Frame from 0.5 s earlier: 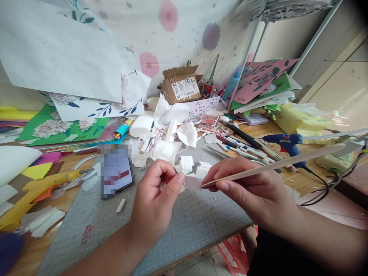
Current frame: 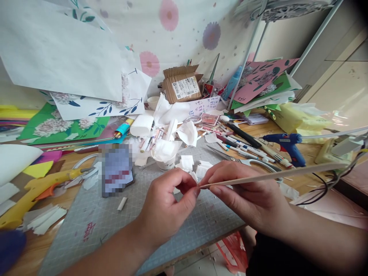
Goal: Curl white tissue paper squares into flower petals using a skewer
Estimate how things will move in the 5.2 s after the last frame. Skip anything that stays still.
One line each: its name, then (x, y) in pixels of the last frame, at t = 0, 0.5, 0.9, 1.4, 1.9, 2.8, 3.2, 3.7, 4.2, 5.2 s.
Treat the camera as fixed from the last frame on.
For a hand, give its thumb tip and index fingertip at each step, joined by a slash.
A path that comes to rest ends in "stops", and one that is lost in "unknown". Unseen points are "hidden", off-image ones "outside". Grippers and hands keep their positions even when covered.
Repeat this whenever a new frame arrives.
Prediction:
flat wooden stick with pointed tip: (270, 176) (256, 151) (257, 80) (191, 126) (280, 148) (231, 156) (227, 160) (218, 177) (229, 168) (236, 154)
white tissue paper square: (196, 187) (199, 182) (165, 150) (158, 152) (165, 149) hidden hidden hidden hidden hidden
white tissue paper square: hidden hidden hidden hidden hidden hidden hidden hidden (192, 175) (202, 183)
layered white tissue paper square: hidden hidden (176, 185) (176, 185) (176, 185) (197, 183) (198, 191) stops
left hand: (195, 186)/(195, 194) (190, 184)/(189, 191) (159, 158)/(159, 167) (143, 146)/(151, 151) (158, 160)/(166, 156) (188, 179)/(187, 186) (189, 182)/(189, 189) (189, 183)/(190, 190) (186, 174)/(187, 180) (199, 182)/(194, 192)
right hand: (214, 188)/(209, 191) (221, 169)/(219, 174) (214, 107)/(212, 113) (174, 144)/(174, 147) (243, 163)/(239, 164) (213, 174)/(212, 174) (208, 176)/(205, 175) (204, 186)/(205, 191) (210, 184)/(210, 186) (214, 170)/(212, 173)

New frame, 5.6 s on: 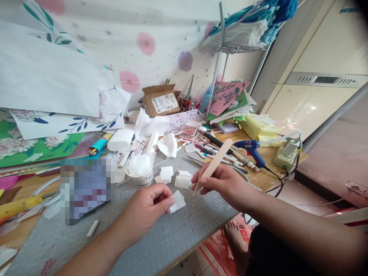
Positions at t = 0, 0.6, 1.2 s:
flat wooden stick with pointed tip: (214, 165) (235, 136) (213, 160)
white tissue paper square: (176, 202) (157, 199) (157, 198)
left hand: (176, 199)/(171, 208) (160, 192)/(161, 196) (153, 198)/(151, 208)
right hand: (194, 183)/(196, 187) (221, 143)/(220, 139) (196, 176)/(195, 176)

